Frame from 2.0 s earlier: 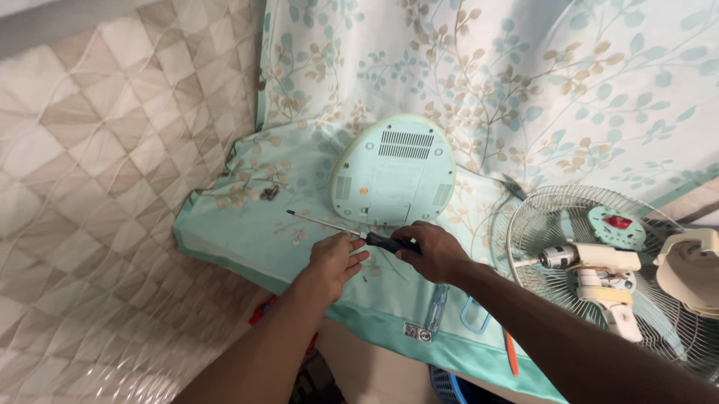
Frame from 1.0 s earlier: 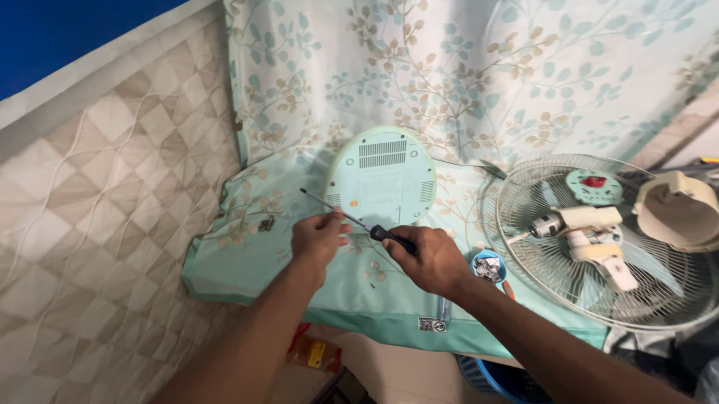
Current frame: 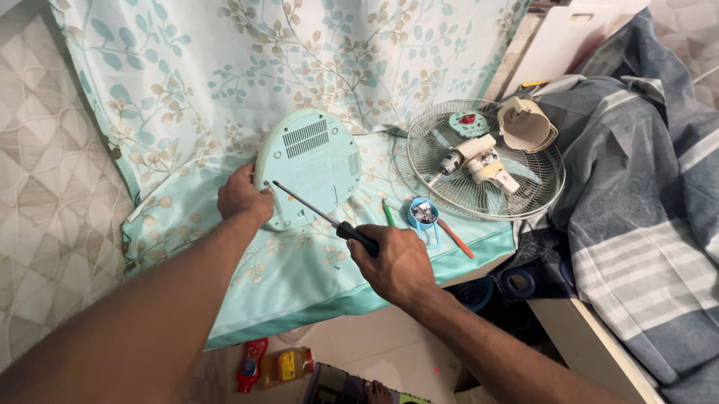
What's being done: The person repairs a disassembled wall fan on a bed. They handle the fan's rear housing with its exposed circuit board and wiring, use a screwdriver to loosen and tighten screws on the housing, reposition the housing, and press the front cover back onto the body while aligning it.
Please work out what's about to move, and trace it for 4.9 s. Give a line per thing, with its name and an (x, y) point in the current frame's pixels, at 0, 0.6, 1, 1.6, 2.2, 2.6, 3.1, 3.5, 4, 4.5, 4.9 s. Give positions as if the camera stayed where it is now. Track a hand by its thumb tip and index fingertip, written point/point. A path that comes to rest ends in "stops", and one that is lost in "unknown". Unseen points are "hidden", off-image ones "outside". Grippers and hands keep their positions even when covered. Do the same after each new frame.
black-handled screwdriver: (338, 227) (327, 225) (325, 226) (321, 219) (320, 218) (325, 218) (326, 215) (328, 220) (329, 220) (330, 218) (322, 215)
left hand: (272, 188)/(256, 159) (268, 187)/(257, 168) stops
right hand: (353, 244)/(357, 238) (341, 242)/(347, 236) (339, 245)/(345, 240) (346, 251)/(355, 228) (348, 220)/(337, 231) (354, 255)/(350, 213) (354, 222)/(351, 235) (339, 251)/(355, 213) (353, 241)/(363, 228) (350, 240)/(367, 222) (355, 251)/(352, 224)

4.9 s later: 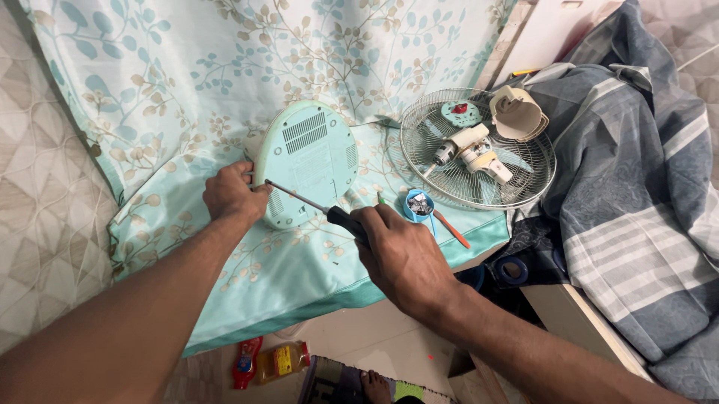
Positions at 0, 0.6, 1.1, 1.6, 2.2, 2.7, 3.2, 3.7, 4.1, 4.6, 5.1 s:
right hand: (363, 248)/(359, 220) (354, 231)/(360, 228) (353, 239)/(344, 212) (350, 236)/(352, 220) (362, 214)/(351, 223) (365, 234)/(352, 213) (358, 218)/(359, 221) (359, 236)/(353, 198) (347, 233)/(353, 211) (343, 243)/(353, 217) (348, 244)/(343, 221)

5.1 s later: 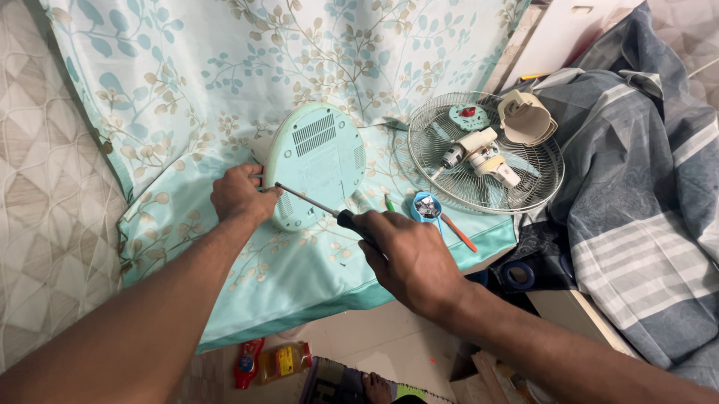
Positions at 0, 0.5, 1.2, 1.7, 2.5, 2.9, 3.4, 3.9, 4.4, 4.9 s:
right hand: (365, 247)/(360, 223) (365, 233)/(368, 228) (369, 216)/(363, 227) (370, 238)/(358, 214) (364, 239)/(371, 200) (363, 228)/(372, 217) (359, 226)/(370, 194) (360, 219)/(363, 225) (361, 229)/(370, 200) (356, 221)/(361, 224)

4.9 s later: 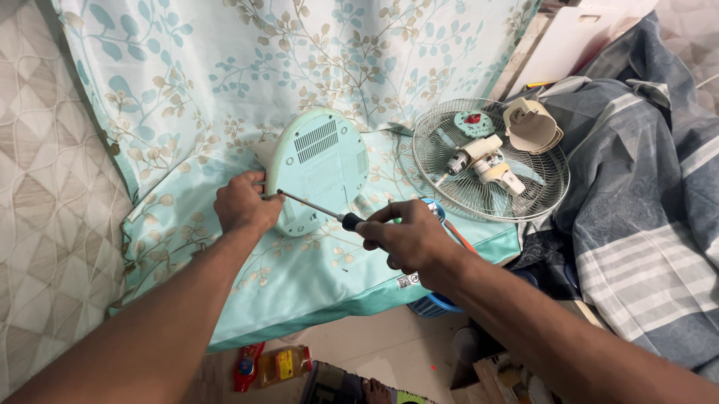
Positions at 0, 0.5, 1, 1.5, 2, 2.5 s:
black-handled screwdriver: (343, 219) (343, 222) (347, 217) (349, 208) (349, 196) (347, 196)
left hand: (282, 197)/(267, 180) (284, 196)/(268, 177) (282, 188)/(248, 175) (292, 189)/(293, 192) (309, 186)/(309, 194) (302, 201)/(303, 215)
right hand: (361, 230)/(365, 233) (362, 234)/(367, 236) (369, 234)/(374, 227) (368, 229)/(376, 220) (377, 215)/(375, 198) (381, 205)/(373, 189)

